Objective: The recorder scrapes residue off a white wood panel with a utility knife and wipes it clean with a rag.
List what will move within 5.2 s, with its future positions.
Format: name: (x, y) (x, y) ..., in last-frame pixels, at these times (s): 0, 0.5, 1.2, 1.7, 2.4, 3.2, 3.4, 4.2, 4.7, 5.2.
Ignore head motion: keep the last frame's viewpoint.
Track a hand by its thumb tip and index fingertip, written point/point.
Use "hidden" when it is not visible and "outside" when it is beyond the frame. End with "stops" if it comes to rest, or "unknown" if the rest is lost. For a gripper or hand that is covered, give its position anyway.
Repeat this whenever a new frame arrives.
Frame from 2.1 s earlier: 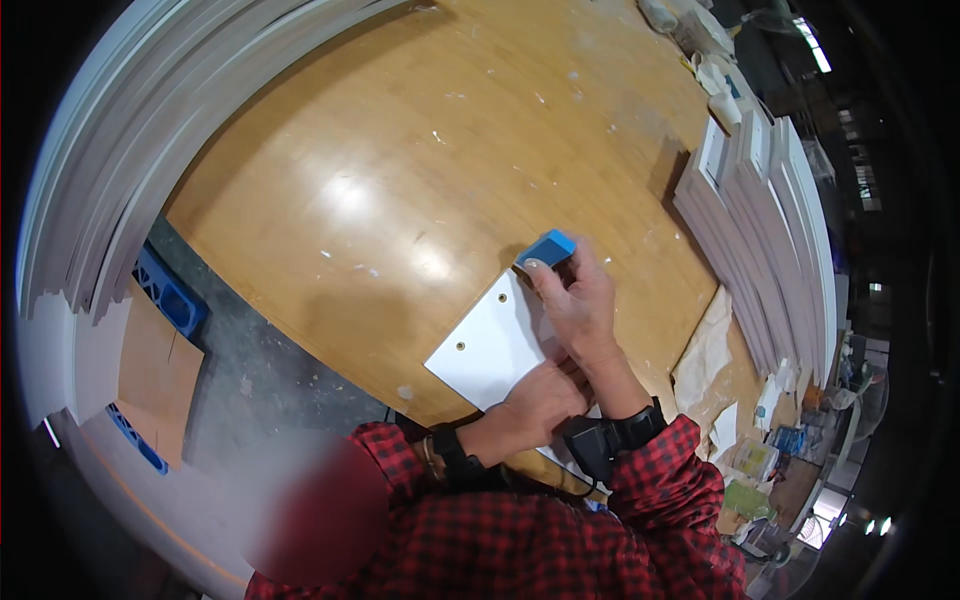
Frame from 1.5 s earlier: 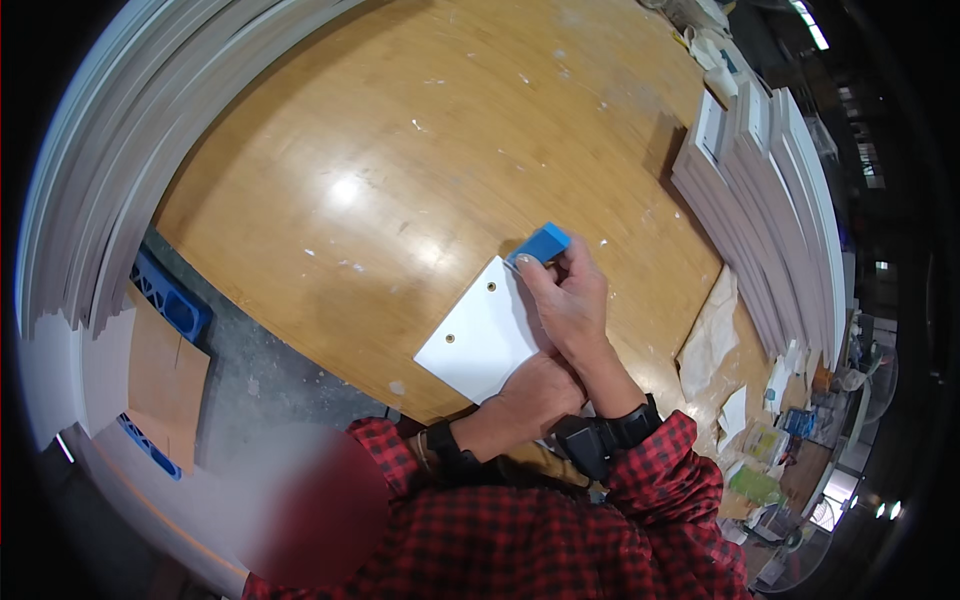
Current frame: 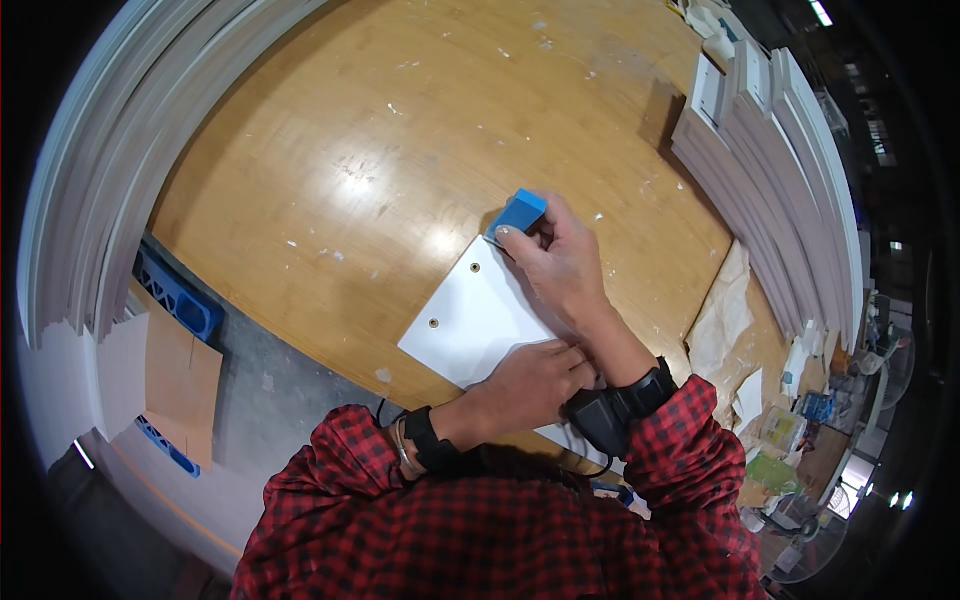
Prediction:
blue sanding block: (516, 214) (635, 332) (639, 358) (599, 315) (560, 272) (636, 352) (623, 322) (708, 426) (719, 437) (712, 431)
left hand: (574, 401)/(585, 380) (588, 389)/(590, 383) (573, 406)/(583, 400) (568, 400)/(578, 394) (567, 406)/(580, 396) (564, 397)/(580, 393) (564, 397)/(581, 393) (554, 364)/(585, 352) (512, 280)/(516, 235) (495, 266)/(497, 223)
right hand: (503, 233)/(515, 209) (620, 338)/(629, 321) (622, 365)/(633, 349) (597, 326)/(613, 310) (558, 291)/(574, 270) (627, 361)/(644, 343) (620, 336)/(635, 319) (693, 430)/(705, 419) (709, 441)/(716, 434) (707, 437)/(716, 426)

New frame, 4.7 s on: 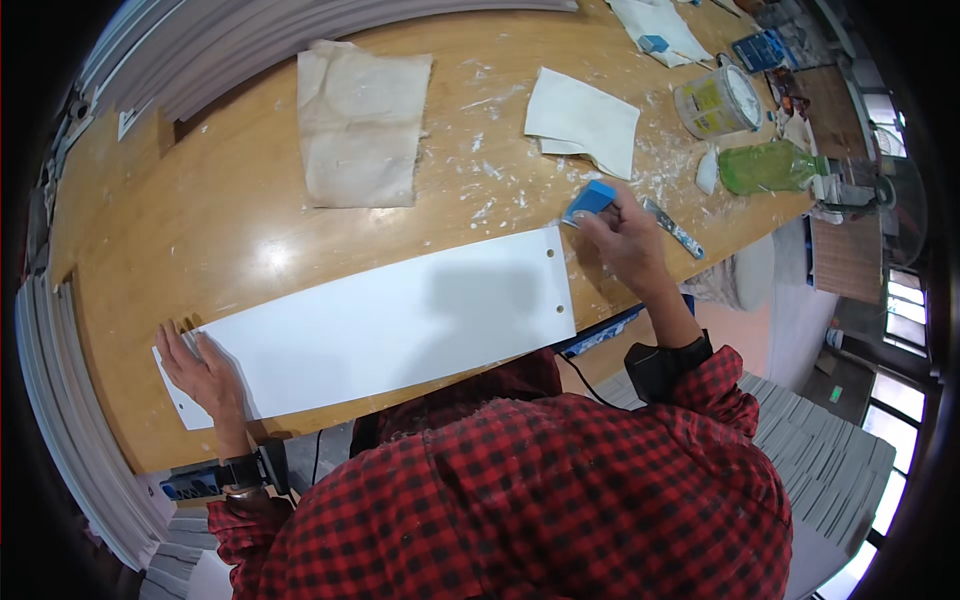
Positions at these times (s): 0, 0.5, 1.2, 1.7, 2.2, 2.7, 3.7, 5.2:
blue sanding block: (590, 201) (567, 205) (326, 240) (528, 203) (572, 181) (580, 274) (590, 330) (454, 393)
right hand: (577, 221)/(583, 202) (566, 219)/(569, 193) (347, 254)/(343, 230) (521, 225)/(512, 206) (558, 193)/(563, 184) (568, 277)/(578, 259) (574, 334)/(589, 319) (469, 384)/(474, 373)

